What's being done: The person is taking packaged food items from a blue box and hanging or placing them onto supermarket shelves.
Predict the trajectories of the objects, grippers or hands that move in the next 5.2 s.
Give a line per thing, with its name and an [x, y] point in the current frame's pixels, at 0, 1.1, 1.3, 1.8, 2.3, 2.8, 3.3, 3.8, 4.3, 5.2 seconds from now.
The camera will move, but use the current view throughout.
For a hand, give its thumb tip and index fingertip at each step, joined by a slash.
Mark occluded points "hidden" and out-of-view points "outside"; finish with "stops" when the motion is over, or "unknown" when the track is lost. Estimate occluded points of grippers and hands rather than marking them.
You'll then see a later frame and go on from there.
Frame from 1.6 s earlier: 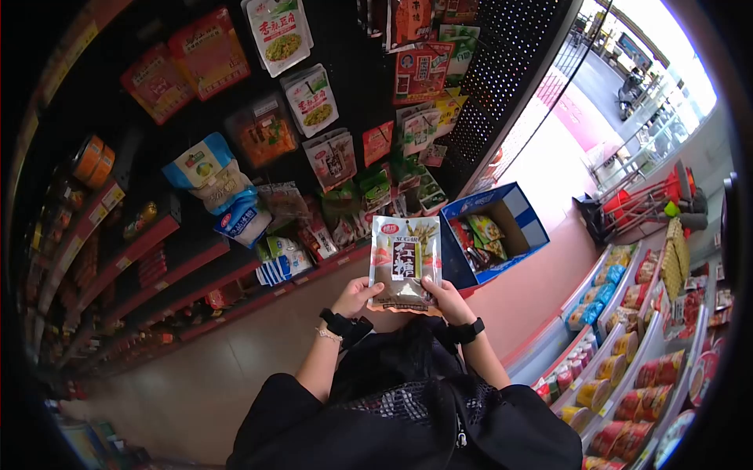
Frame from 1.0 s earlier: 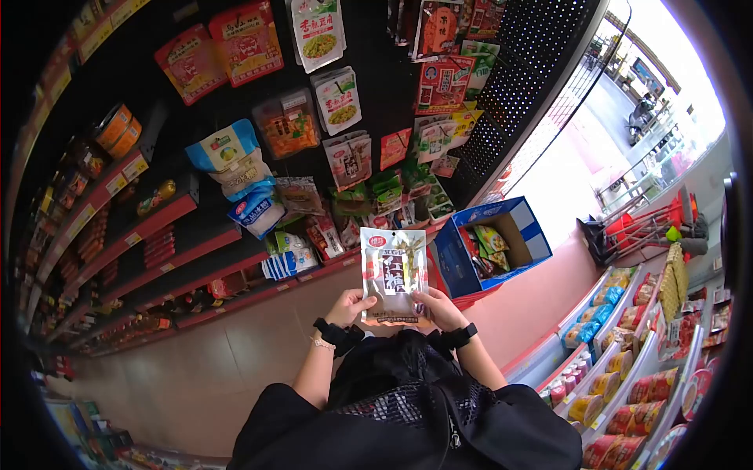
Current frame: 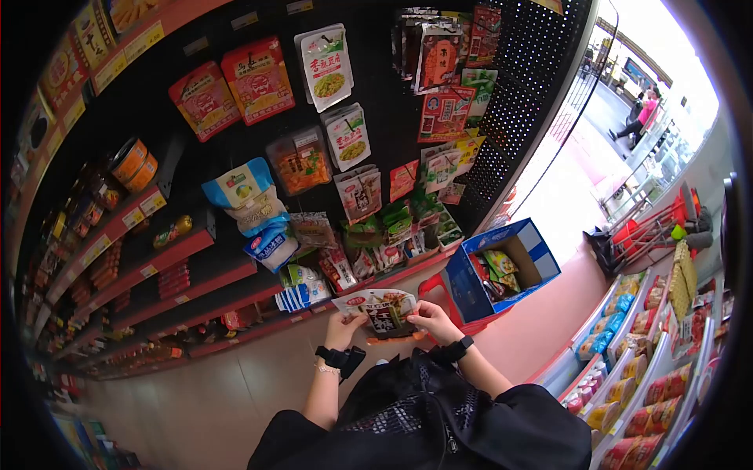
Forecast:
brown sugar packet: [381, 314] [381, 237] [378, 233] [375, 227] [374, 222] [374, 218] [367, 202] stops
left hand: [364, 314]/[365, 311] [366, 214]/[366, 215] [368, 208]/[368, 210] [367, 212]/[366, 207] [368, 198]/[367, 199] [366, 195]/[365, 194] [359, 182]/[357, 183] [370, 196]/[364, 176] [398, 263]/[400, 259] [478, 283]/[480, 263]
right hand: [411, 314]/[412, 311] [395, 220]/[400, 221] [398, 204]/[394, 204] [381, 209]/[380, 210] [381, 198]/[380, 200] [382, 194]/[380, 196] [396, 194]/[392, 192] [433, 237]/[428, 235] [444, 288]/[439, 285] [517, 312]/[518, 302]

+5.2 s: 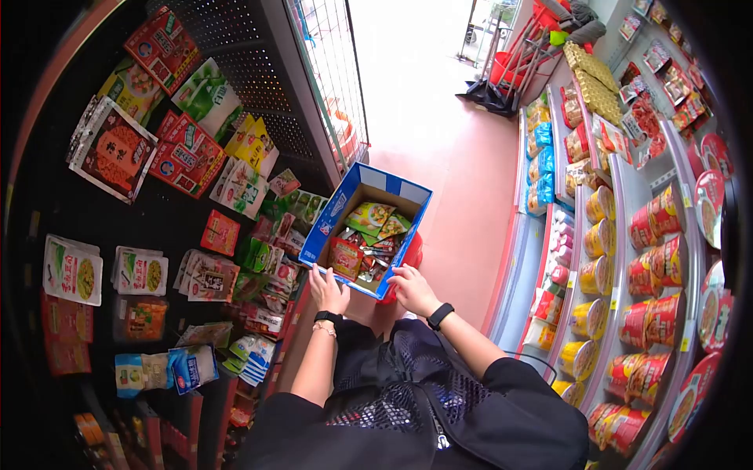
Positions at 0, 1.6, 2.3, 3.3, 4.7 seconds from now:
yellow-green chicken seasoning packet: [371, 219] [377, 222] [362, 223] [326, 205] [332, 220]
left hand: [343, 282]/[328, 264] [376, 255]/[368, 252] [349, 233]/[363, 229] [324, 239]/[314, 232] [332, 254]/[321, 245]
right hand: [400, 287]/[392, 277] [376, 242]/[378, 242] [372, 219]/[377, 222] [354, 172]/[335, 163] [349, 178]/[340, 179]

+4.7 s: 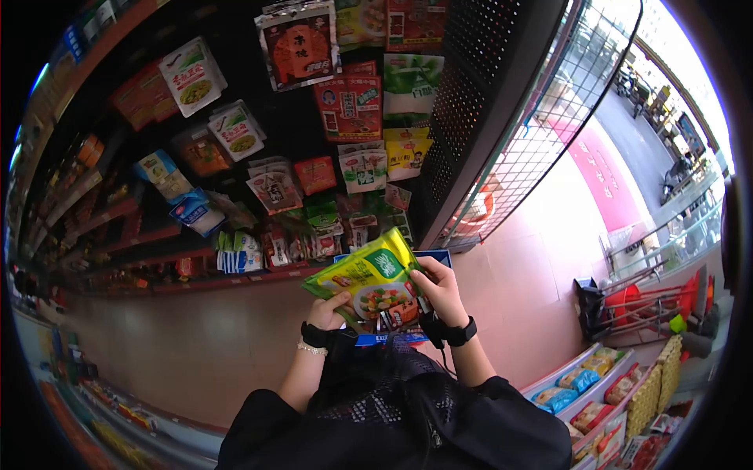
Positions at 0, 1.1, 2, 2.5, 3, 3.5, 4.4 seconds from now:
yellow-green chicken seasoning packet: [371, 282] [315, 309] [210, 302] [237, 237] [236, 227] [241, 227] [270, 210]
left hand: [346, 295]/[350, 280] [293, 313]/[296, 305] [203, 307]/[208, 296] [225, 244]/[232, 235] [225, 231]/[232, 222] [228, 227]/[237, 216] [239, 217]/[254, 210]
right hand: [415, 274]/[411, 265] [342, 293]/[331, 287] [212, 289]/[213, 289] [254, 226]/[254, 225] [257, 217]/[259, 217] [267, 224]/[268, 227] [246, 231]/[273, 219]

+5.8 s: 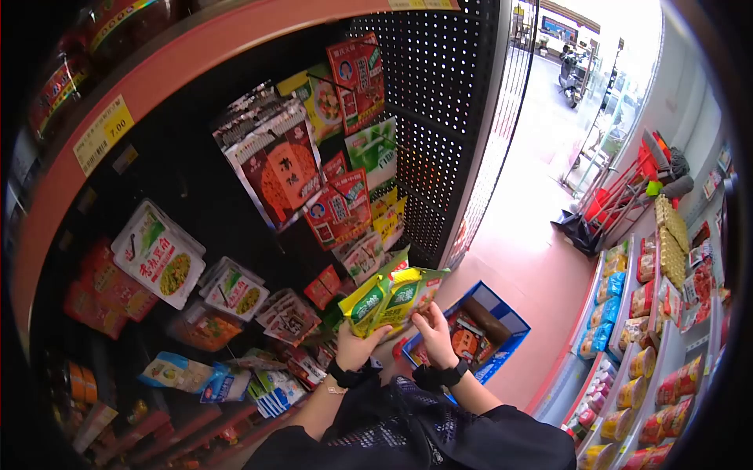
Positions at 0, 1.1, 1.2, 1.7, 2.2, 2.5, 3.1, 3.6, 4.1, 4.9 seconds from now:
yellow-green chicken seasoning packet: [409, 296] [314, 142] [317, 143] [302, 140] [301, 138] [302, 139] [286, 126] [285, 105] stops
yellow-green chicken seasoning packet: [371, 300] [334, 301] [333, 302] [327, 308] [330, 309] [328, 308] [312, 309] [300, 306] [347, 240] [364, 141]
left hand: [386, 325]/[377, 308] [329, 322]/[330, 310] [327, 320]/[329, 310] [319, 321]/[322, 309] [323, 321]/[325, 311] [321, 321]/[323, 310] [307, 323]/[307, 312] [294, 321]/[294, 311] [340, 267]/[340, 248] [345, 190]/[323, 130]
right hand: [414, 313]/[417, 299] [394, 132]/[407, 107] [396, 135]/[407, 110] [392, 133]/[404, 106] [399, 128]/[410, 103] [396, 128]/[405, 104] [361, 111]/[371, 95] [373, 142]/[380, 127] [380, 258]/[374, 248] [402, 146]/[395, 141]

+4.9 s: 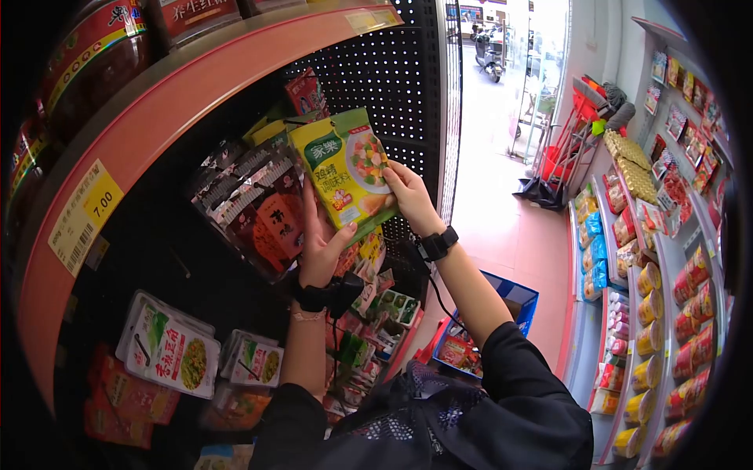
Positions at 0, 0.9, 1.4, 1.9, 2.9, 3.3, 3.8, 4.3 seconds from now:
yellow-green chicken seasoning packet: [345, 172] [340, 169] [317, 159] stops
left hand: [353, 223]/[311, 170] [349, 218]/[314, 166] [330, 196]/[295, 165] [418, 286]/[421, 267] [435, 370]/[445, 353] [563, 345]/[581, 325] [669, 374]/[686, 361] [528, 307]/[530, 303]
right hand: [385, 166]/[375, 164] [378, 158]/[369, 158] [359, 166]/[359, 160] [469, 298]/[466, 294] [516, 362]/[517, 365] [517, 366]/[522, 368] [521, 364]/[525, 364] [525, 367]/[521, 361]

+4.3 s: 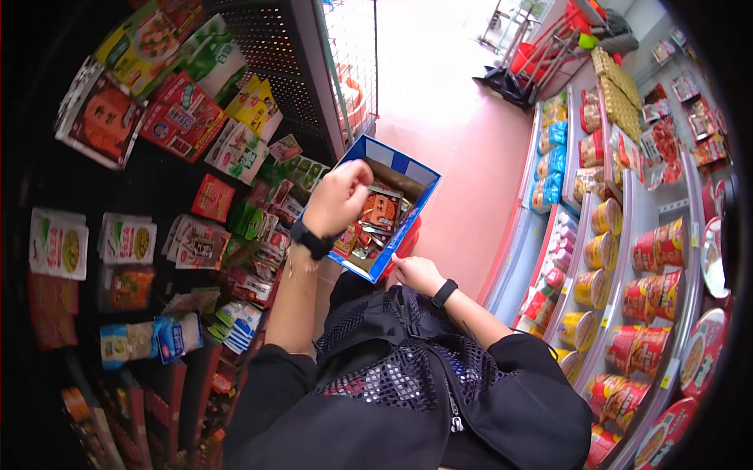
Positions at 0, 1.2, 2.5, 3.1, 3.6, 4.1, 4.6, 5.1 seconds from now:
stack of dark red and orange seasoning packets: [380, 210] [381, 215] [349, 225] [358, 258] [307, 296] [265, 338] [241, 357] [230, 362]
left hand: [359, 185]/[366, 180] [372, 226]/[358, 218] [339, 250]/[338, 227] [350, 284]/[348, 262] [299, 319]/[296, 300] [258, 354]/[258, 341] [233, 376]/[234, 368] [233, 376]/[229, 365]
right hand: [398, 267]/[396, 257] [395, 226]/[388, 226] [370, 241]/[367, 211] [379, 270]/[372, 249] [323, 307]/[320, 296] [276, 348]/[276, 341] [254, 364]/[253, 355] [240, 367]/[240, 360]

